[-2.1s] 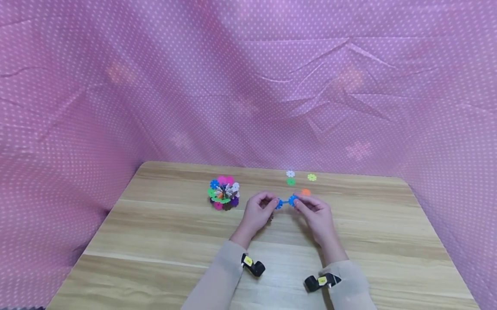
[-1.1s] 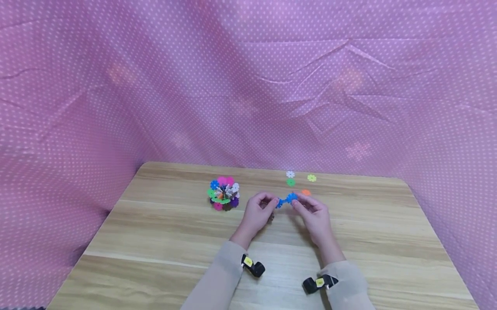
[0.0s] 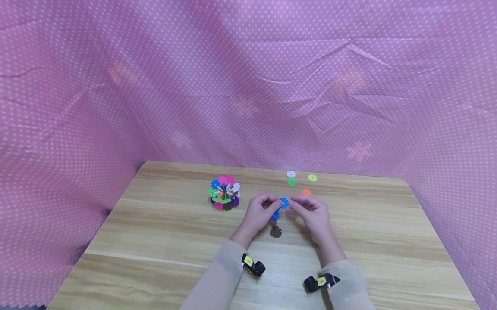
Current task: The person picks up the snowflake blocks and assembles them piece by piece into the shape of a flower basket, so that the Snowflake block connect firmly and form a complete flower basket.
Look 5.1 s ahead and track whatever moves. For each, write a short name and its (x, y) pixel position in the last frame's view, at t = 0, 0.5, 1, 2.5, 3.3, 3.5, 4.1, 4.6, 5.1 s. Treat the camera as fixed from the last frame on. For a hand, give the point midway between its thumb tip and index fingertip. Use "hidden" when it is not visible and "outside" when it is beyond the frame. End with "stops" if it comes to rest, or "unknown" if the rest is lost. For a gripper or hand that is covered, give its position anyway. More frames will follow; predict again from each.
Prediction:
orange snowflake block: (306, 192) (306, 192) (307, 193) (295, 202) (291, 205) stops
right hand: (289, 200) (308, 191) (304, 192) (292, 202) (288, 206) (288, 206) (285, 206) (297, 200) (312, 178)

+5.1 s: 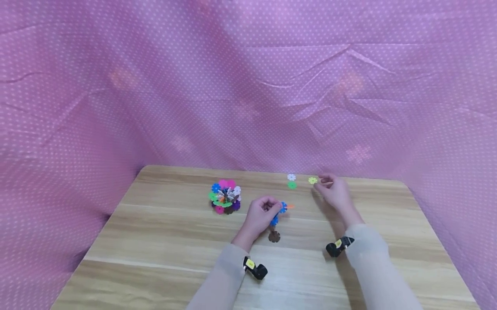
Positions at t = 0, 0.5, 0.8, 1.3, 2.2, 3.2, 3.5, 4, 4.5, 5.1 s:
yellow snowflake block: (312, 181) (313, 181) (312, 182) (306, 189) (301, 201) (298, 205) stops
right hand: (313, 181) (310, 179) (309, 183) (304, 188) (299, 201) (295, 204) stops

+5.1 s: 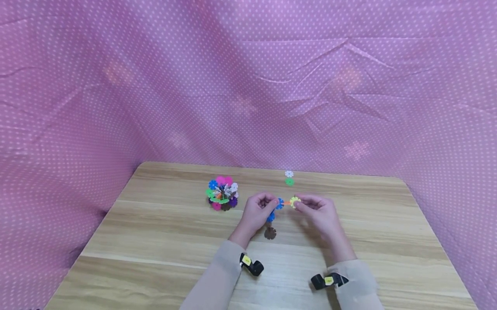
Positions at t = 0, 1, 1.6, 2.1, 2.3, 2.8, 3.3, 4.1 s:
blue and brown snowflake block chain: (271, 217) (275, 233) stops
orange snowflake block: (287, 203) (278, 211) stops
yellow snowflake block: (295, 202) (284, 204) (280, 203) stops
green snowflake block: (290, 182) (290, 182) (290, 182) (289, 181) (289, 181) (290, 185) (291, 197) (288, 202)
right hand: (291, 201) (286, 203) (292, 186) (287, 181) (286, 181) (289, 184) (290, 196) (286, 202)

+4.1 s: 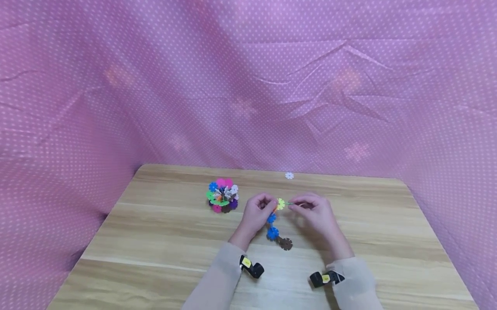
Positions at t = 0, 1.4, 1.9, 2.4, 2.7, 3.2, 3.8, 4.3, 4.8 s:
white snowflake block: (289, 176) (289, 176) (289, 176) (289, 176) (289, 176) (289, 176) (289, 176) (288, 175) (291, 185)
right hand: (287, 204) (284, 209) (285, 205) (285, 205) (284, 206) (283, 205) (293, 188) (287, 175) (288, 187)

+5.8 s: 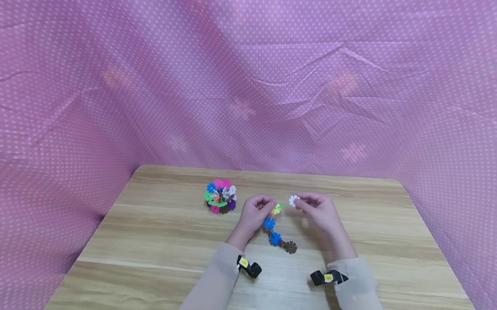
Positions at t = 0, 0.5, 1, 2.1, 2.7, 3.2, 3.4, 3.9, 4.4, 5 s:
blue and brown snowflake block chain: (275, 239) (274, 239) (275, 240) (265, 239) (270, 198) (283, 170) (286, 169) (282, 173) (278, 178) (271, 187)
orange snowflake block: (271, 215) (271, 215) (271, 215) (274, 220) (289, 189) (309, 170) (312, 169) (308, 175) (303, 179) (295, 185)
yellow snowflake block: (276, 208) (276, 209) (276, 209) (282, 216) (298, 188) (319, 175) (321, 174) (317, 178) (311, 182) (303, 188)
green snowflake block: (283, 206) (283, 206) (283, 207) (289, 218) (305, 195) (319, 182) (321, 181) (317, 184) (311, 188) (303, 194)
white snowflake block: (294, 201) (292, 203) (290, 204) (296, 220) (311, 200) (319, 188) (321, 188) (318, 190) (312, 194) (305, 199)
multicolored snowflake block basket: (221, 196) (221, 196) (221, 196) (221, 196) (221, 196) (221, 196) (220, 196) (250, 201) (269, 205) (277, 208)
left hand: (272, 203) (272, 202) (273, 203) (279, 206) (224, 181) (210, 194) (215, 195) (245, 199) (265, 203) (271, 205)
right hand: (291, 199) (289, 201) (287, 203) (293, 218) (307, 199) (317, 189) (319, 189) (314, 190) (309, 194) (302, 199)

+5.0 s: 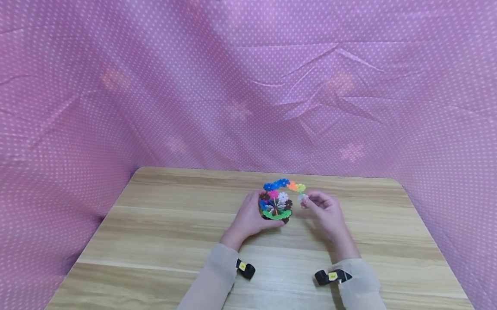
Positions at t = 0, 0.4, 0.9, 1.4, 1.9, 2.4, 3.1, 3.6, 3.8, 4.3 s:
left hand: (270, 205) (262, 198) (253, 198) (253, 199) (256, 201) stops

